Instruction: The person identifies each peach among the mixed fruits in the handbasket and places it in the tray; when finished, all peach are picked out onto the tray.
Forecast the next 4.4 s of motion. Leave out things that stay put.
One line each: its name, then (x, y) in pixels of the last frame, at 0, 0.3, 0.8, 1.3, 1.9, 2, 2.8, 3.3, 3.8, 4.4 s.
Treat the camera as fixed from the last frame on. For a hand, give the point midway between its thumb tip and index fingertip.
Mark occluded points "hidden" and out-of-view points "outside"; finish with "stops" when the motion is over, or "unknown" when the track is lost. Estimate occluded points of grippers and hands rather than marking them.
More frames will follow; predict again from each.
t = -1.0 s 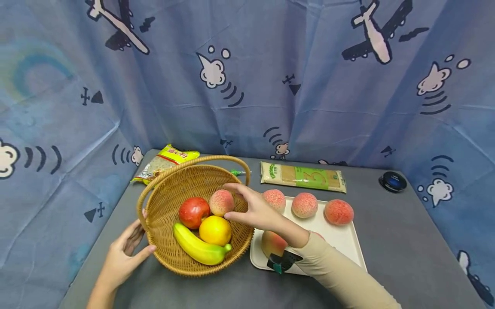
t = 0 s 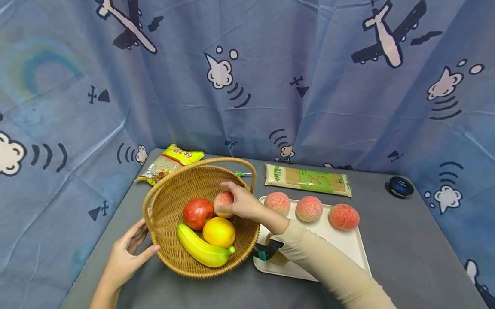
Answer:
pink speckled peach: (224, 204) (224, 204) (225, 204) (226, 204) (225, 207) (225, 207) (223, 203) (222, 199) (231, 205) (288, 212)
right hand: (227, 196) (227, 198) (229, 198) (232, 200) (232, 203) (232, 204) (230, 200) (230, 197) (240, 202) (298, 210)

